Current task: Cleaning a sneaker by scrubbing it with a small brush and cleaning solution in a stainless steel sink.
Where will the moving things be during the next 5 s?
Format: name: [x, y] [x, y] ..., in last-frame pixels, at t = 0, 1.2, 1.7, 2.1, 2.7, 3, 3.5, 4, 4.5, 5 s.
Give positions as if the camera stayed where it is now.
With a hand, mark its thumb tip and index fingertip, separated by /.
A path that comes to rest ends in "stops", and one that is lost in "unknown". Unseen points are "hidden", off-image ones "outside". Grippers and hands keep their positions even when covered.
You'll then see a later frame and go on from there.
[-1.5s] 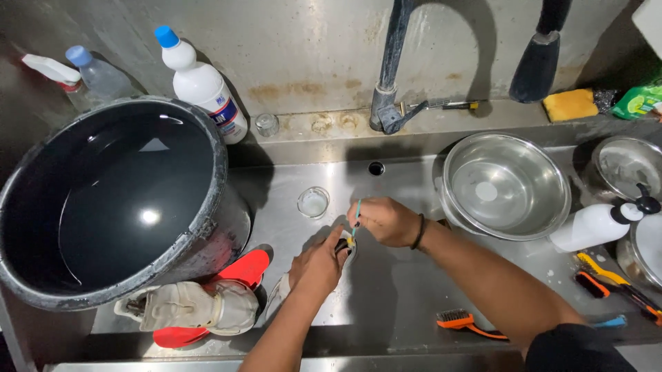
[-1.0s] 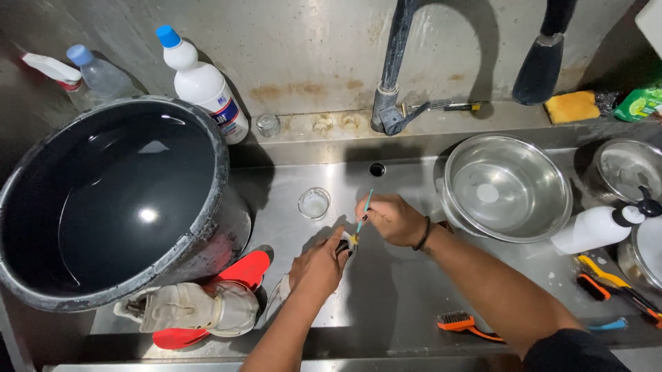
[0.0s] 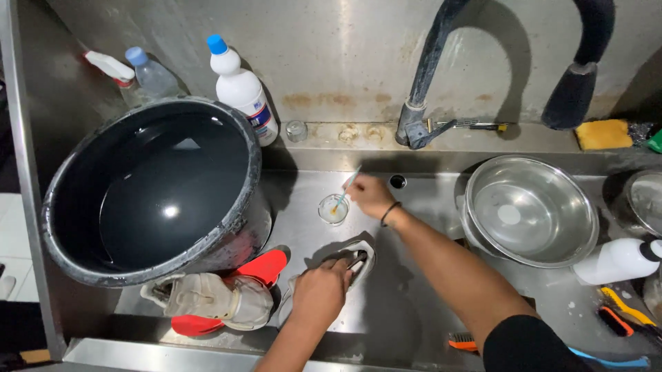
thin teal paintbrush: [346, 190] [368, 242] [356, 191] [400, 198] [392, 297] [399, 304] [405, 304] [353, 197] [393, 227] [376, 229]
off-white sneaker: [327, 277] [330, 286] [330, 285] [332, 283] [329, 297] [344, 304] [343, 308] [317, 279] [316, 297] [319, 292]
left hand: [348, 275]/[348, 263] [330, 282]/[340, 269] [335, 280]/[341, 274] [339, 283]/[345, 279] [348, 281]/[351, 271] [354, 316]/[358, 301] [355, 297]/[349, 274] [300, 277]/[300, 285] [327, 278]/[320, 265] [319, 277]/[315, 269]
right hand: [350, 187]/[356, 198] [366, 236]/[368, 246] [355, 193]/[353, 196] [401, 197]/[400, 196] [388, 296]/[384, 295] [399, 302]/[399, 302] [405, 301]/[404, 306] [357, 197]/[354, 194] [392, 223]/[391, 226] [376, 227]/[373, 228]

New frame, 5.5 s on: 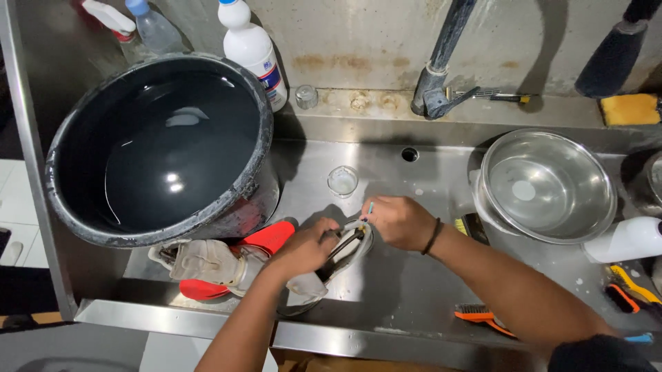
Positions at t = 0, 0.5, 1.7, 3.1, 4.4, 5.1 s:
thin teal paintbrush: [367, 217] [355, 176] [395, 253] [406, 162] [347, 99] [357, 171]
off-white sneaker: [323, 267] [328, 257] [344, 260] [312, 249] [309, 245] [313, 249]
left hand: [334, 241]/[337, 228] [317, 243]/[313, 246] [324, 254]/[327, 258] [288, 241]/[299, 239] [298, 240]/[299, 232] [305, 249]/[300, 228]
right hand: [365, 214]/[366, 219] [353, 173]/[351, 171] [396, 250]/[391, 256] [408, 160]/[400, 175] [360, 109]/[357, 110] [373, 161]/[363, 167]

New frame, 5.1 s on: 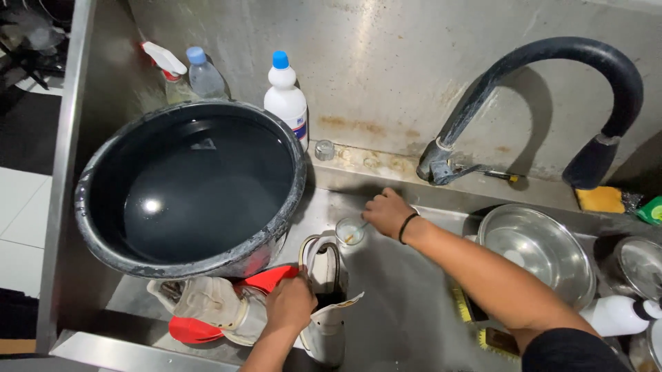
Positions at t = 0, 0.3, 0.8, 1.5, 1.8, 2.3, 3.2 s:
thin teal paintbrush: [364, 224] [376, 207] [386, 149] [375, 150] stops
off-white sneaker: [324, 298] [323, 298] [323, 294] [312, 313] stops
small glass cup of cleaning solution: [350, 232] [346, 235] [351, 163] stops
left hand: [308, 297]/[304, 274] [306, 297]/[304, 281] [312, 301]/[303, 272] [282, 278]/[292, 264] [270, 279]/[285, 261] [419, 254]/[422, 254] [403, 276]/[398, 269]
right hand: [378, 216]/[369, 220] [354, 255]/[331, 221] [349, 175]/[348, 157] [344, 229]/[340, 225] [337, 270]/[325, 266] [478, 225]/[474, 230] [374, 260]/[363, 252]

